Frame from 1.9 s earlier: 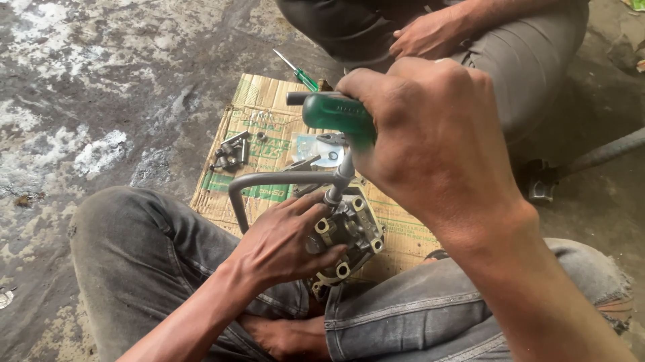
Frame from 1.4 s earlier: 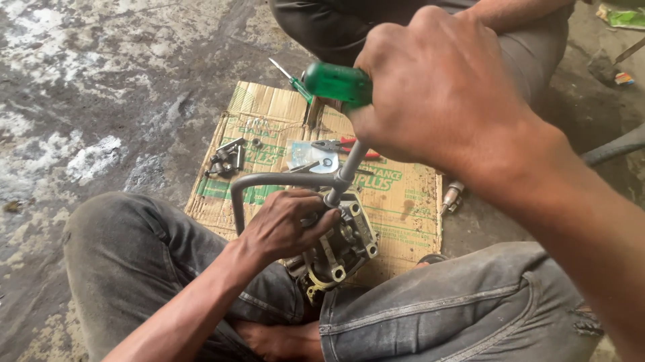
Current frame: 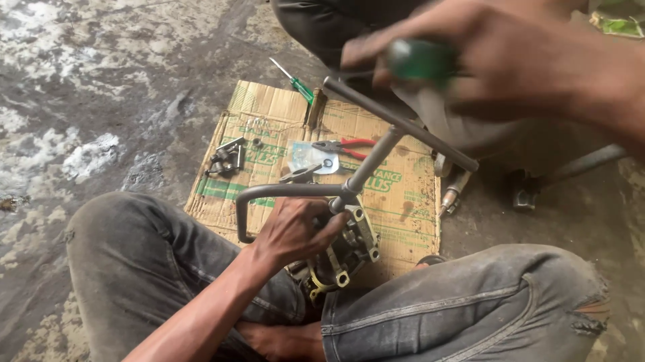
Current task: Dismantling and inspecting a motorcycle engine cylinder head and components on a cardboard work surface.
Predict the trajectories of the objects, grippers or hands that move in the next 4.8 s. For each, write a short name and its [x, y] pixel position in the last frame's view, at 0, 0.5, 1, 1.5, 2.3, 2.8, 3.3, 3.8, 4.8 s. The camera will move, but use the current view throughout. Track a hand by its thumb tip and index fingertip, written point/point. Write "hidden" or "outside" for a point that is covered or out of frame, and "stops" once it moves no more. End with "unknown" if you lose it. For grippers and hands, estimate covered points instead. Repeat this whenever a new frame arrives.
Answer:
green-handled screwdriver: [421, 62] [426, 146] [424, 137] [418, 114] [416, 148] [398, 82] [395, 96] [406, 112] [454, 129]
left hand: [344, 218]/[328, 226] [347, 220]/[342, 215] [349, 219]/[336, 226] [345, 218]/[335, 225] [347, 218]/[341, 217] [347, 207]/[336, 210] [324, 243]/[316, 224] [332, 247]/[332, 211] [337, 254]/[333, 223]
right hand: [415, 87]/[386, 79] [448, 97]/[390, 124] [442, 125]/[414, 112] [434, 119]/[448, 129] [440, 124]/[402, 99] [400, 120]/[423, 99] [372, 124]/[407, 92] [391, 132]/[403, 99] [454, 124]/[399, 86]

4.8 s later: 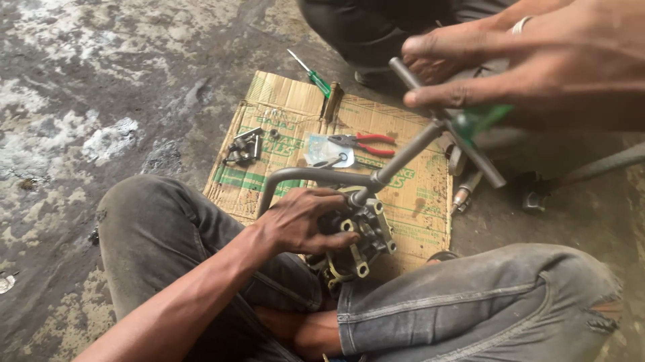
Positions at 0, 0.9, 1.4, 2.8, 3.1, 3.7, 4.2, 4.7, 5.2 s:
green-handled screwdriver: [478, 121] [487, 133] [460, 119] [418, 218] [416, 215] [455, 213] [473, 76] [435, 153] [508, 115]
left hand: [352, 242]/[346, 213] [351, 236]/[342, 212] [354, 229]/[347, 190] [348, 231]/[335, 201] [353, 231]/[343, 195] [354, 234]/[345, 211] [358, 233]/[344, 193] [354, 232]/[346, 188] [357, 236]/[354, 190]
right hand: [477, 116]/[426, 77] [468, 143]/[442, 113] [429, 102]/[425, 84] [391, 215]/[391, 204] [386, 210]/[389, 201] [420, 211]/[422, 206] [431, 115]/[434, 112] [425, 105]/[416, 109] [411, 120]/[414, 133]

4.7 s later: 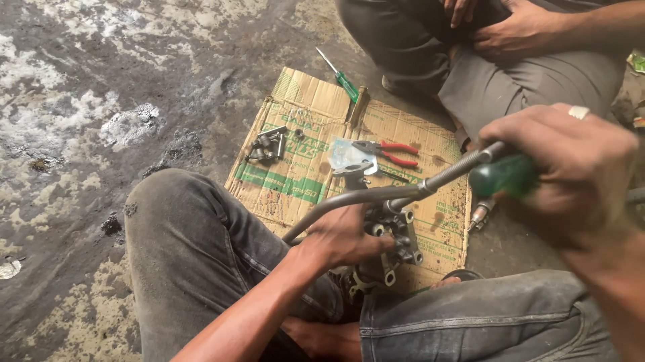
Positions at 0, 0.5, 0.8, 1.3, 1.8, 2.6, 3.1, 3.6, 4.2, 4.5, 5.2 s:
C-shaped valve spring compressor with T-handle: [421, 189] [421, 190] [421, 194] [415, 185] [415, 186] [418, 177] [418, 175] [407, 184] stops
green-handled screwdriver: [502, 178] [604, 151] [555, 121] [591, 112] [544, 90] [529, 74] [488, 117] [539, 96] [501, 111] [525, 92] [472, 113]
left hand: [389, 245]/[379, 198] [392, 249]/[389, 201] [391, 245]/[393, 200] [393, 237]/[395, 190] [390, 233]/[401, 181] [396, 234]/[385, 185] [392, 229]/[388, 183] [381, 215]/[378, 189] [390, 216]/[392, 191] [385, 211]/[386, 190] [386, 217]/[384, 192]
right hand: [496, 127]/[486, 131] [485, 143]/[488, 157] [496, 159]/[480, 136] [475, 122]/[479, 121] [484, 129]/[478, 96] [474, 103]/[501, 90] [438, 113]/[450, 102] [469, 117]/[504, 75] [454, 112]/[456, 106] [470, 107]/[523, 48] [430, 89]/[441, 95]

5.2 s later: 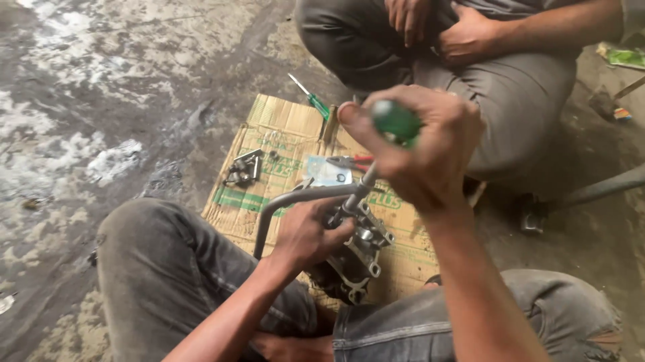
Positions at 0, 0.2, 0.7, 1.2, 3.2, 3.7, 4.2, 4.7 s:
C-shaped valve spring compressor with T-handle: [362, 189] [358, 192] [349, 184] [350, 191] [362, 187] [359, 184] [357, 195] [360, 194]
green-handled screwdriver: [395, 122] [451, 90] [350, 131] [418, 171] hidden [486, 163] [419, 147] [430, 67]
left hand: [349, 224]/[348, 200] [348, 227]/[348, 203] [343, 216]/[349, 198] [344, 219]/[344, 194] [352, 212]/[354, 200] [356, 210]/[355, 194] [354, 214]/[354, 200] [355, 216]/[355, 201]
right hand: [352, 103]/[367, 108] [389, 83]/[411, 112] [349, 103]/[350, 109] [379, 101]/[372, 102] [386, 40]/[368, 59] [368, 138]/[361, 131] [402, 140]/[392, 125] [459, 35]/[427, 56]

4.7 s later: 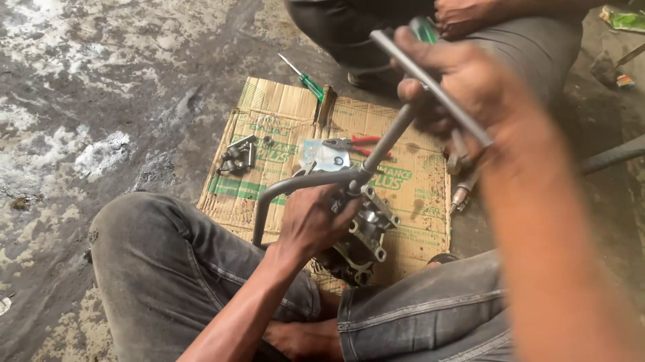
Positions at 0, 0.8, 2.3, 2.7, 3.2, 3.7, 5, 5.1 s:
C-shaped valve spring compressor with T-handle: [361, 176] [355, 175] [351, 175] [345, 178] [340, 179] [292, 182] [199, 53] [202, 44]
green-handled screwdriver: [427, 38] [458, 46] [442, 107] [429, 84] [360, 207] [385, 198] [322, 204] [334, 189]
motorcycle cylinder head: [355, 236] [354, 236] [353, 244] [350, 236] [342, 236] [349, 219] [308, 202] [318, 194]
left hand: [357, 199]/[356, 185] [356, 198]/[352, 179] [356, 196]/[351, 177] [343, 198]/[346, 188] [339, 207]/[341, 189] [295, 208]/[311, 189] [236, 118]/[250, 107] [240, 109]/[253, 97]
right hand: [457, 0]/[424, 26] [441, 22]/[417, 61] [398, 97]/[408, 60] [365, 129]/[363, 102] [351, 245]/[361, 199] [360, 240]/[376, 196] [343, 195]/[305, 202] [361, 190]/[318, 189]

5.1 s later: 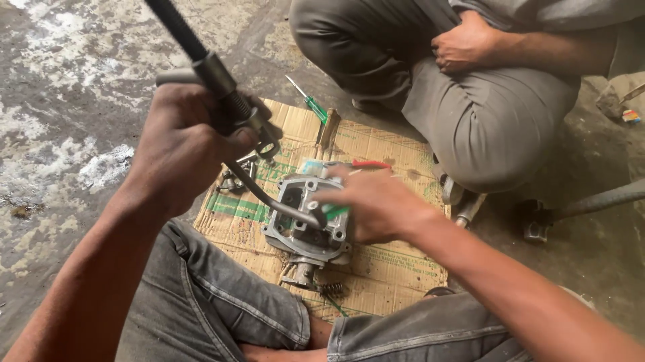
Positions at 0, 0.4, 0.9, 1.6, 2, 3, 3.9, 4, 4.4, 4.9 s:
C-shaped valve spring compressor with T-handle: [213, 76] [361, 51] [436, 152] [410, 185] [408, 176] stops
green-handled screwdriver: [335, 212] [446, 154] [505, 232] [435, 259] [413, 238] hidden hidden hidden hidden hidden
motorcycle cylinder head: [308, 221] [308, 221] [308, 221] [308, 221] [308, 221] [330, 197] [338, 212] [336, 210] [306, 195] [282, 189]
thin metal engine valve: hidden hidden hidden hidden hidden hidden [413, 193] [415, 189] [369, 185] hidden
left hand: [246, 135]/[259, 124] [405, 116]/[399, 120] [457, 167]/[463, 171] [424, 194]/[413, 197] [403, 193]/[380, 182] [345, 217]/[319, 172] [313, 220]/[310, 167] [310, 216]/[310, 175] [293, 145]/[306, 162] [274, 144]/[272, 157]
right hand: [362, 216]/[319, 211] [429, 192]/[412, 149] [488, 253]/[493, 236] [463, 274]/[436, 251] [425, 253]/[424, 235] [387, 203]/[383, 198] [420, 194]/[412, 203] [423, 191]/[413, 199] [375, 188]/[367, 198] [363, 210]/[354, 191]

